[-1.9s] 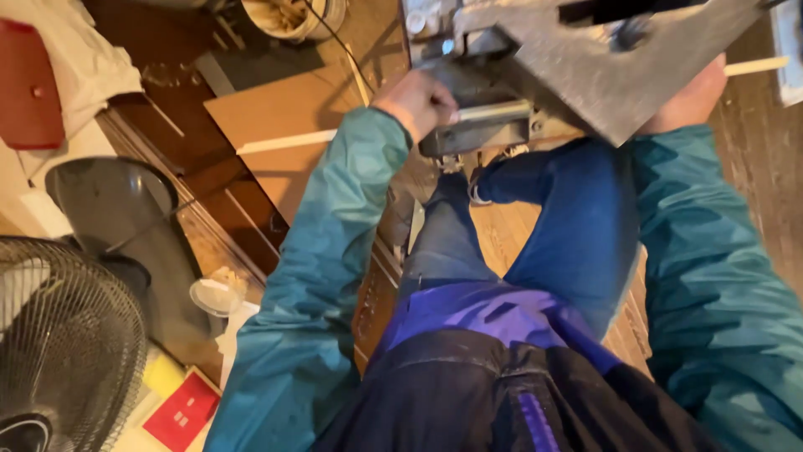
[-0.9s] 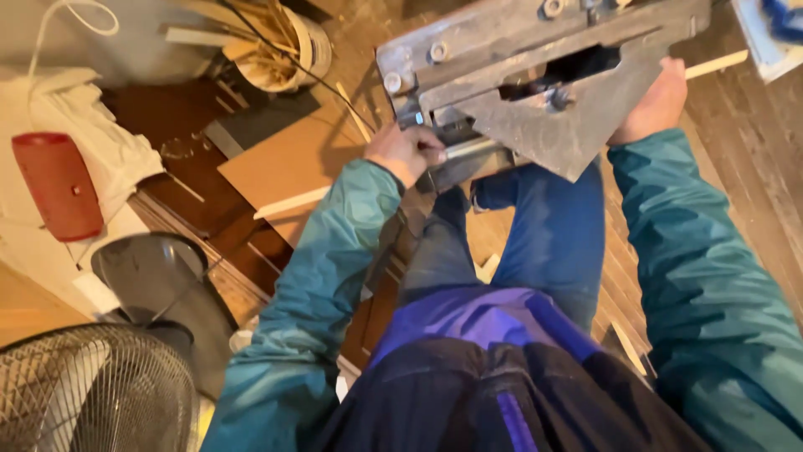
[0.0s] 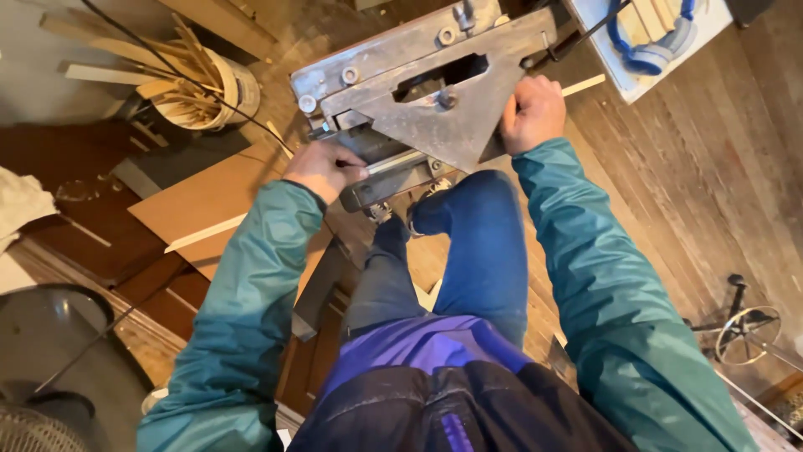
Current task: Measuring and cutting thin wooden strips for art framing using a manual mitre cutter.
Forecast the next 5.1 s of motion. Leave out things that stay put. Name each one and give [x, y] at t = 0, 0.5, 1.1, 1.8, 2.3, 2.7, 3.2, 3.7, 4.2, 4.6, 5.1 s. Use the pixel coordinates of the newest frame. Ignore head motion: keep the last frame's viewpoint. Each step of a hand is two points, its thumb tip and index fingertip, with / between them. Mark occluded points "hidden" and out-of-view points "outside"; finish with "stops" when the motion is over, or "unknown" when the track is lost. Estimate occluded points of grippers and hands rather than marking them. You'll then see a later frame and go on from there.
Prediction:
thin pale wooden strip: [295, 203] [304, 191] [295, 193] [297, 187] [300, 189] [287, 202] [364, 262] [445, 290] [440, 307] [407, 342] [381, 356]
pale wooden moulding strip: [527, 110] [543, 105] [539, 105] [544, 95] [548, 97] [551, 104] [578, 105] [574, 79] [583, 74] [590, 70] [593, 68]
left hand: [363, 173]/[360, 163] [364, 168]/[364, 162] [365, 169]/[362, 159] [365, 165]/[363, 155] [367, 166]/[367, 159] [357, 182]/[357, 170] [345, 230]/[366, 225] [445, 252]/[455, 247] [453, 282]/[447, 269] [413, 338]/[405, 334] [392, 339]/[381, 338]
right hand: [504, 92]/[506, 99] [509, 85]/[517, 100] [510, 88]/[507, 92] [511, 81]/[514, 90] [521, 86]/[529, 100] [505, 99]/[508, 92] [586, 68]/[570, 53] [537, 104]/[545, 87] [542, 102]/[543, 88] [546, 99]/[547, 85] [550, 98]/[552, 86]

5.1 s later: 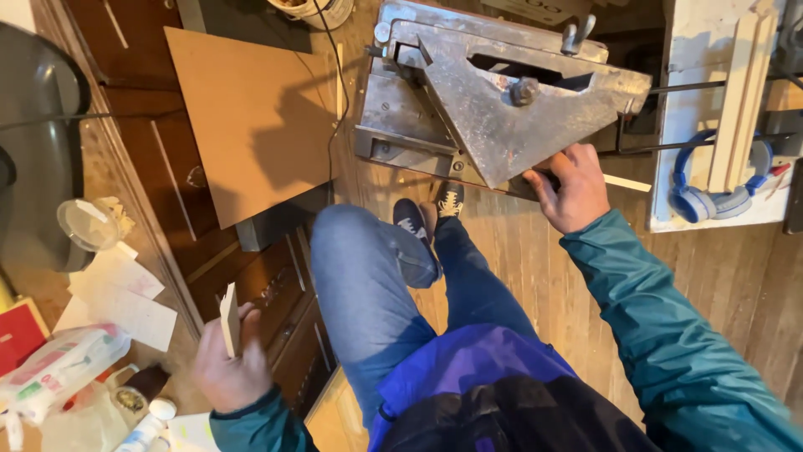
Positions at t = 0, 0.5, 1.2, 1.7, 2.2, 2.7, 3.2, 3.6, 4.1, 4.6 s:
thin pale wooden strip: [231, 324] [232, 310] [237, 305] [242, 302] [240, 305] [208, 342] [289, 313] [303, 348] [229, 378] [206, 405]
pale wooden moulding strip: [577, 172] [571, 173] [569, 174] [571, 173] [567, 179] [593, 177] [493, 250] [396, 349] [378, 363] [311, 370]
left hand: [253, 313]/[243, 306] [256, 299]/[246, 293] [262, 297]/[249, 289] [266, 297]/[253, 289] [263, 294]/[249, 285] [242, 330]/[220, 320] [317, 322]/[303, 298] [331, 370]/[326, 357] [256, 381]/[266, 368] [235, 389]/[244, 377]
right hand: [528, 176]/[535, 166] [526, 177]/[535, 164] [524, 177]/[533, 165] [525, 176]/[533, 163] [525, 180]/[535, 169] [543, 196]/[562, 159] [520, 273]/[510, 252] [427, 371]/[416, 347] [403, 391]/[401, 368] [374, 409]/[369, 390]

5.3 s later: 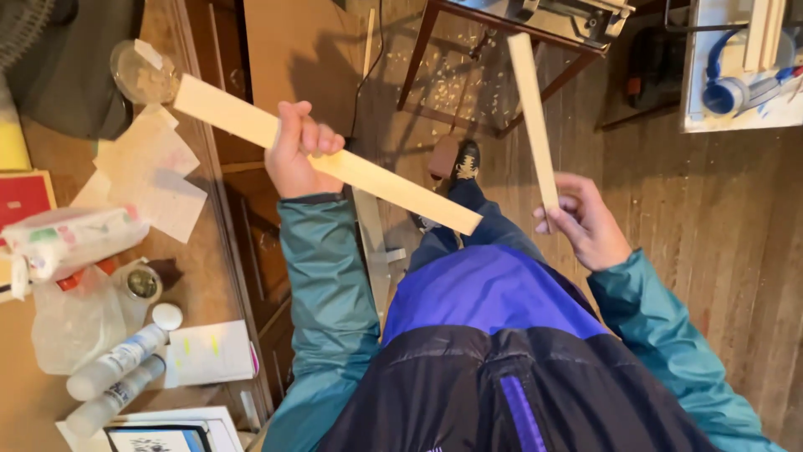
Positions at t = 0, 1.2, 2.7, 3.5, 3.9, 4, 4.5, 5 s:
thin pale wooden strip: [326, 154] [339, 120] [369, 353] outside outside outside outside outside
pale wooden moulding strip: [534, 126] [472, 195] outside outside outside outside outside outside
left hand: [279, 110]/[304, 113] [315, 138]/[349, 128] [393, 355]/[375, 336] outside outside outside outside outside
right hand: [554, 213]/[554, 184] [494, 241]/[509, 250] [477, 249]/[468, 234] outside [301, 403]/[308, 396] [277, 386]/[282, 375] [235, 376]/[239, 367] [362, 407]/[368, 403]

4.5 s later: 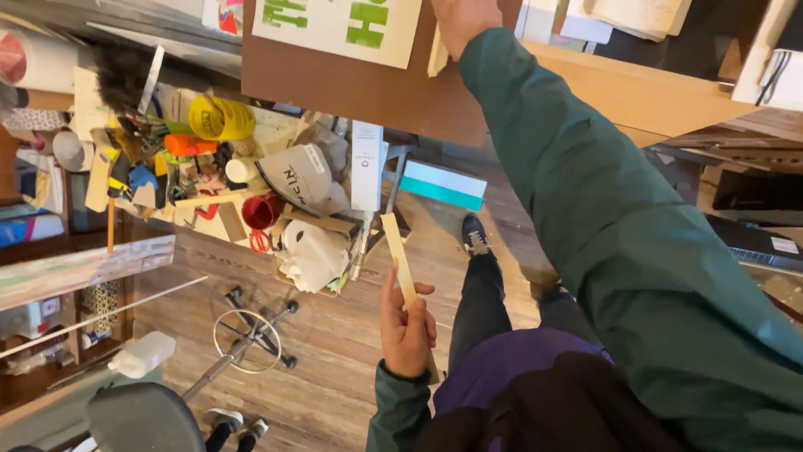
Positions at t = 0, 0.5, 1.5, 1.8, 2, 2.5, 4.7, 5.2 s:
thin pale wooden strip: [409, 295] [482, 316] outside outside outside outside hidden outside
pale wooden moulding strip: [440, 38] [644, 288] [644, 288] [644, 288] [644, 288] hidden hidden hidden
left hand: [417, 301]/[393, 267] [477, 330]/[487, 327] outside outside outside outside unknown
right hand: outside [516, 271]/[503, 268] outside outside outside outside unknown

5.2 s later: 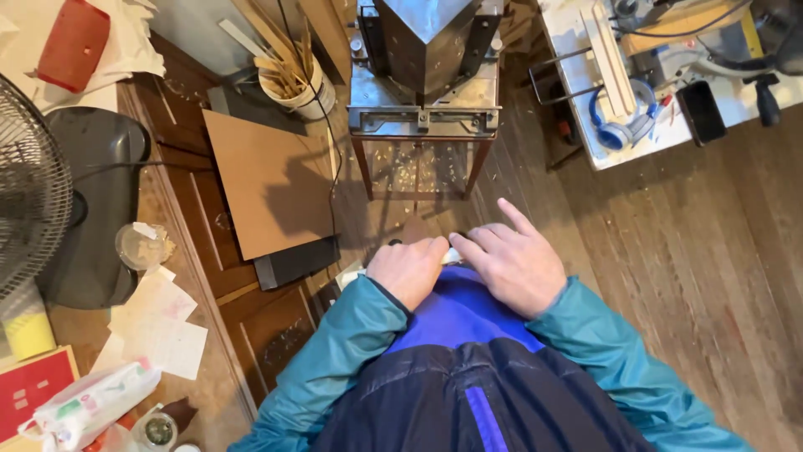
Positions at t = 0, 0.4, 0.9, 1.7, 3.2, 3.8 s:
thin pale wooden strip: [449, 256] [544, 173] [573, 82] [578, 94] stops
left hand: [438, 258]/[435, 252] [404, 234]/[394, 231] [463, 252]/[450, 235] [482, 177]/[462, 121] [451, 217]/[410, 216] [446, 203]/[409, 244]
right hand: [467, 265]/[454, 236] [573, 211]/[566, 199] [581, 114]/[584, 109] [501, 172]/[488, 134] [506, 174]/[554, 191] [495, 205]/[541, 238]

